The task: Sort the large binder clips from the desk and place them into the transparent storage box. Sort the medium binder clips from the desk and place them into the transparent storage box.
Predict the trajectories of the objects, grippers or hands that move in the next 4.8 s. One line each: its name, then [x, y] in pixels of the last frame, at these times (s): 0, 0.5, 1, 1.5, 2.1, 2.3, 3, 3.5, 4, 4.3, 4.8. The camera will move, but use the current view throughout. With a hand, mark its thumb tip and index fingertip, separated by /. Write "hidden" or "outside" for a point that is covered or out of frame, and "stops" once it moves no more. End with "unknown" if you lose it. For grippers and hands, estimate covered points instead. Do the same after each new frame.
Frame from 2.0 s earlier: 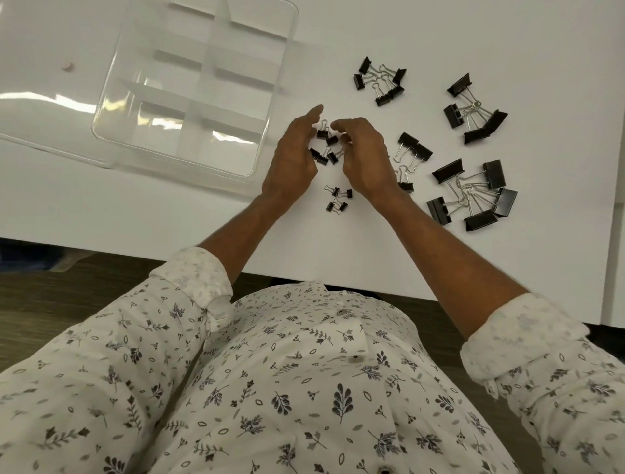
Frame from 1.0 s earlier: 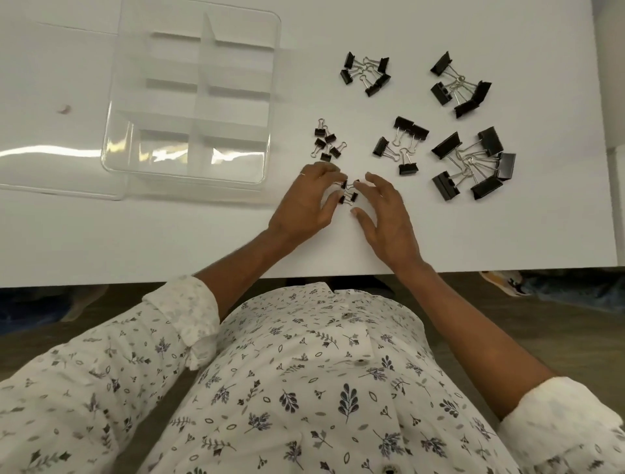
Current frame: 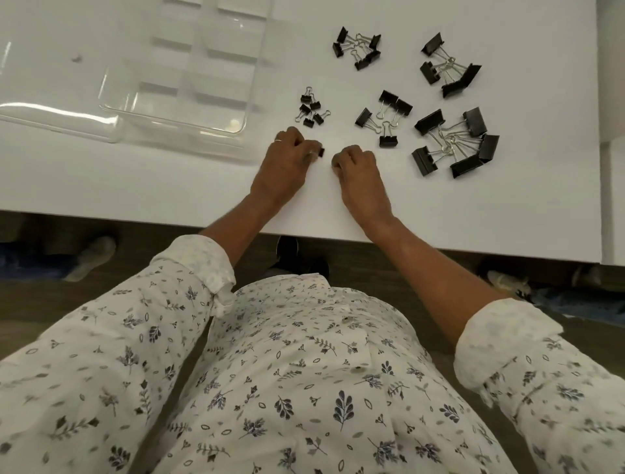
tiny black binder clip: [320, 152] [316, 153] [291, 122] [189, 83] hidden hidden hidden hidden hidden hidden hidden
small black binder clip: [305, 109] [305, 109] [305, 109] [305, 109] [305, 109] [305, 109] [306, 111] [305, 125] [306, 133] [297, 132] [264, 98]
small black binder clip: [309, 122] [309, 122] [309, 122] [309, 122] [309, 122] [309, 122] [315, 130] [315, 135] [316, 138] [320, 142] [324, 132]
small black binder clip: [318, 118] [318, 118] [318, 118] hidden hidden hidden hidden [332, 138] [328, 142] [328, 144] [326, 120]
left hand: [309, 154]/[314, 147] [307, 152]/[307, 152] [287, 132]/[295, 121] [185, 69]/[221, 81] [162, 50]/[196, 79] [203, 71]/[219, 78] [302, 132]/[299, 113] [322, 140]/[302, 121] [305, 134]/[304, 123] [298, 133]/[297, 127] [290, 119]/[292, 114]
right hand: [347, 171]/[339, 165] [345, 172]/[340, 167] [323, 142]/[327, 138] [277, 84]/[251, 96] [256, 72]/[245, 83] [289, 103]/[287, 90] [325, 140]/[318, 129] [328, 136]/[327, 131] [324, 140]/[319, 130] [323, 142]/[323, 133] [327, 118]/[332, 111]

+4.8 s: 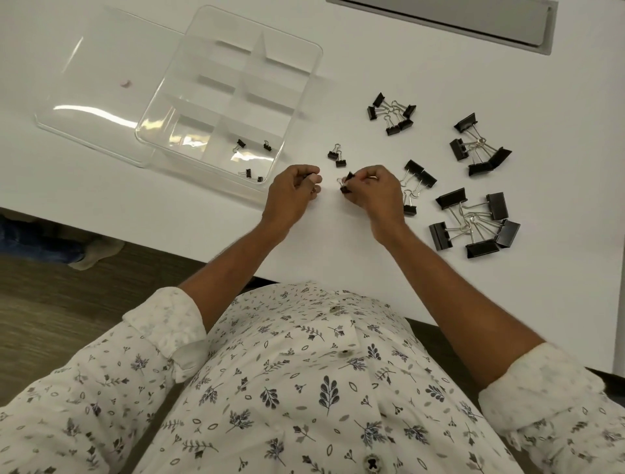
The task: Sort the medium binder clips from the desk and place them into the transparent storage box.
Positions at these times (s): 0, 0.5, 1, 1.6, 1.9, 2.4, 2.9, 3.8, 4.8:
small black binder clip: [333, 154] hidden hidden [334, 155] [332, 149] [328, 139] [258, 104] hidden hidden
small black binder clip: [341, 163] hidden hidden hidden [348, 183] [346, 167] [278, 105] hidden hidden
small black binder clip: [293, 149] [259, 104] [261, 106] [262, 108] [262, 108] [262, 108] hidden hidden hidden
small black binder clip: [345, 189] [311, 125] [278, 133] [278, 133] [278, 133] [278, 133] [278, 133] [278, 133] hidden
small black binder clip: [349, 178] [307, 116] [275, 117] [275, 117] [275, 117] [275, 117] [275, 117] [275, 117] hidden
medium black binder clip: [388, 182] [388, 182] [388, 182] [388, 182] [388, 182] [388, 182] [388, 182] [388, 182] [336, 117]
medium black binder clip: [409, 209] [409, 209] [409, 209] [409, 209] [409, 209] [409, 209] [407, 209] [403, 208] [351, 134]
left hand: [314, 177]/[316, 172] [247, 84]/[265, 94] [247, 66]/[267, 82] [318, 157]/[335, 148] [331, 167]/[324, 164] [316, 134]/[325, 130] [251, 93]/[251, 89] [366, 182]/[377, 167] [331, 102]/[336, 100]
right hand: [350, 182]/[356, 176] [306, 112]/[296, 108] [308, 101]/[306, 83] [334, 178]/[341, 169] [344, 183]/[351, 177] [348, 161]/[340, 157] [280, 105]/[275, 96] [395, 224]/[406, 208] [358, 125]/[351, 123]

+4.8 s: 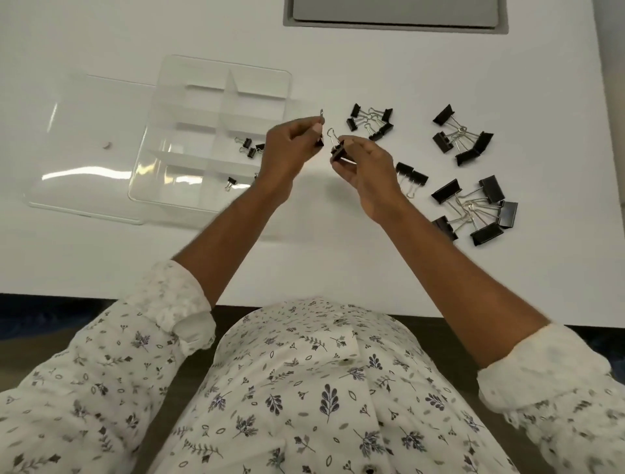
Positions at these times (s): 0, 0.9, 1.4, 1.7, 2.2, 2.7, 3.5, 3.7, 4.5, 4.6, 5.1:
medium black binder clip: [319, 139] [273, 122] [250, 114] [250, 114] [250, 114] [250, 114] hidden hidden hidden hidden hidden
medium black binder clip: [338, 151] [293, 119] [269, 101] [269, 101] [269, 101] [269, 101] [269, 101] hidden hidden hidden hidden
medium black binder clip: [403, 170] [403, 170] [403, 170] [401, 173] [392, 176] [349, 147] [247, 107] stops
medium black binder clip: [418, 179] [415, 178] [414, 177] [415, 181] [415, 183] [397, 158] [267, 97] [264, 107] stops
medium-small black binder clip: [352, 124] [352, 124] [352, 124] [352, 124] [352, 124] [352, 124] [352, 124] [352, 124] [352, 124] [352, 124] [347, 137]
medium-small black binder clip: [386, 128] [386, 128] [386, 128] [386, 128] [386, 128] [386, 128] [386, 128] [386, 128] [382, 135] [382, 136] [379, 140]
left hand: [312, 127]/[316, 123] [290, 96]/[298, 92] [388, 176]/[395, 157] [393, 186]/[392, 164] [383, 189]/[398, 165] [359, 156]/[351, 148] [226, 80]/[240, 77] [220, 85]/[234, 76] [311, 108]/[316, 98] [326, 117]/[331, 106] [353, 146]/[356, 131]
right hand: [343, 143]/[335, 141] [366, 129]/[356, 114] [416, 189]/[412, 163] [411, 194]/[416, 160] [406, 195]/[422, 164] [387, 161]/[391, 154] [281, 88]/[266, 78] [279, 97]/[267, 87] [361, 124]/[353, 113] [372, 136]/[369, 126] [367, 153]/[379, 138]

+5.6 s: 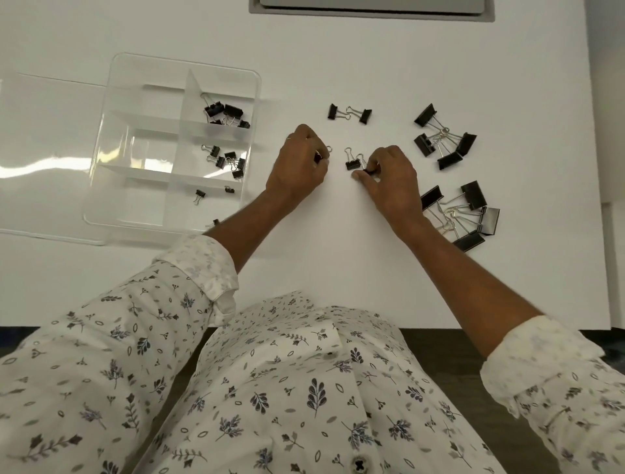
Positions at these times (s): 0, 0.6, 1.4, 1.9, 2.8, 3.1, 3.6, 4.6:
medium-small black binder clip: [319, 155] [281, 140] [219, 114] hidden hidden hidden hidden hidden
medium-small black binder clip: [353, 163] [355, 156] [274, 120] hidden hidden hidden hidden hidden
medium-small black binder clip: [371, 170] [341, 156] [291, 133] hidden hidden hidden hidden hidden
medium-small black binder clip: [333, 111] [333, 111] [333, 111] [333, 111] [333, 111] [333, 112] [336, 125] [178, 88]
medium-small black binder clip: [365, 116] [365, 116] [365, 116] [365, 116] [365, 116] [366, 115] [369, 132] [206, 95]
left hand: [323, 160]/[323, 154] [310, 151]/[312, 143] [201, 106]/[211, 99] [95, 43]/[139, 71] [292, 106]/[293, 90] [324, 125]/[326, 107] [328, 128]/[328, 121] [156, 90]/[170, 93]
right hand: [358, 173]/[371, 168] [352, 162]/[355, 159] [272, 106]/[257, 113] [146, 21]/[158, 75] [355, 118]/[348, 120] [375, 125]/[365, 112] [372, 135]/[367, 127] [202, 92]/[193, 93]

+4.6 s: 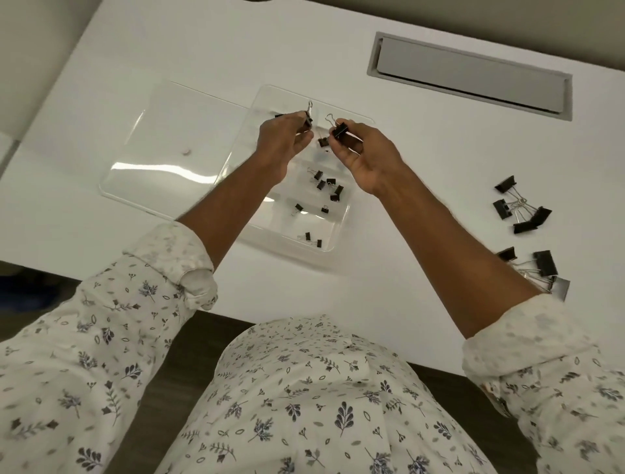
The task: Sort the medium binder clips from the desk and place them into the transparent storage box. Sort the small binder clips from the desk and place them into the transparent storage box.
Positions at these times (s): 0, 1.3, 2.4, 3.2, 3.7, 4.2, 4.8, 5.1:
large black binder clip: [494, 293] [494, 293] [493, 296] [454, 261] [318, 186] [254, 156] [255, 159] [255, 161]
large black binder clip: [538, 305] [538, 305] [529, 311] [503, 289] [359, 216] [293, 162] [280, 170] [280, 170]
left hand: [301, 118]/[307, 122] [396, 153]/[396, 149] [505, 310]/[503, 286] [454, 246]/[462, 258] [322, 176]/[327, 176] [260, 164]/[265, 130] [266, 160]/[278, 146] [317, 183]/[327, 172]
right hand: [342, 128]/[334, 126] [429, 197]/[422, 180] [525, 317]/[533, 313] [521, 292]/[509, 287] [368, 212]/[361, 212] [274, 166]/[282, 157] [306, 167]/[305, 162] [351, 197]/[354, 185]

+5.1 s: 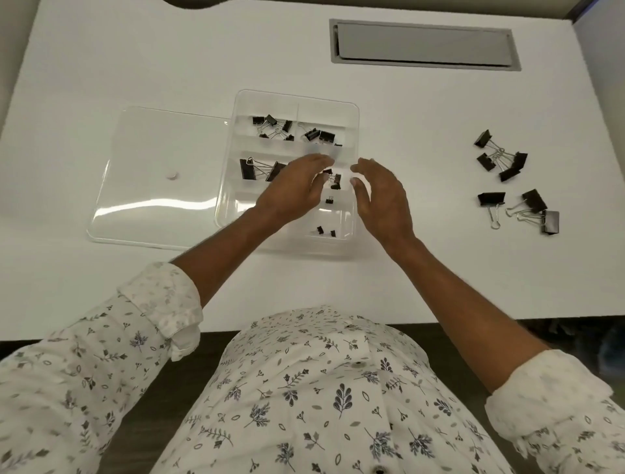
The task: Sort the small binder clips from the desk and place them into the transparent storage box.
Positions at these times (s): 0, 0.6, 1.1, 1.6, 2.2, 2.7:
large black binder clip: [491, 198] [491, 198] [483, 204] [474, 210] [452, 211] [454, 196]
large black binder clip: [550, 222] [550, 222] [546, 229] [547, 210] [525, 208] [518, 201]
left hand: [323, 175]/[328, 162] [463, 215]/[472, 198] [480, 218]/[505, 200] [484, 224]/[485, 207] [471, 224]/[462, 203] [463, 185]/[465, 187]
right hand: [358, 181]/[357, 169] [524, 227]/[523, 208] [542, 244]/[554, 223] [546, 226]/[554, 200] [529, 217]/[526, 197] [527, 195]/[506, 197]

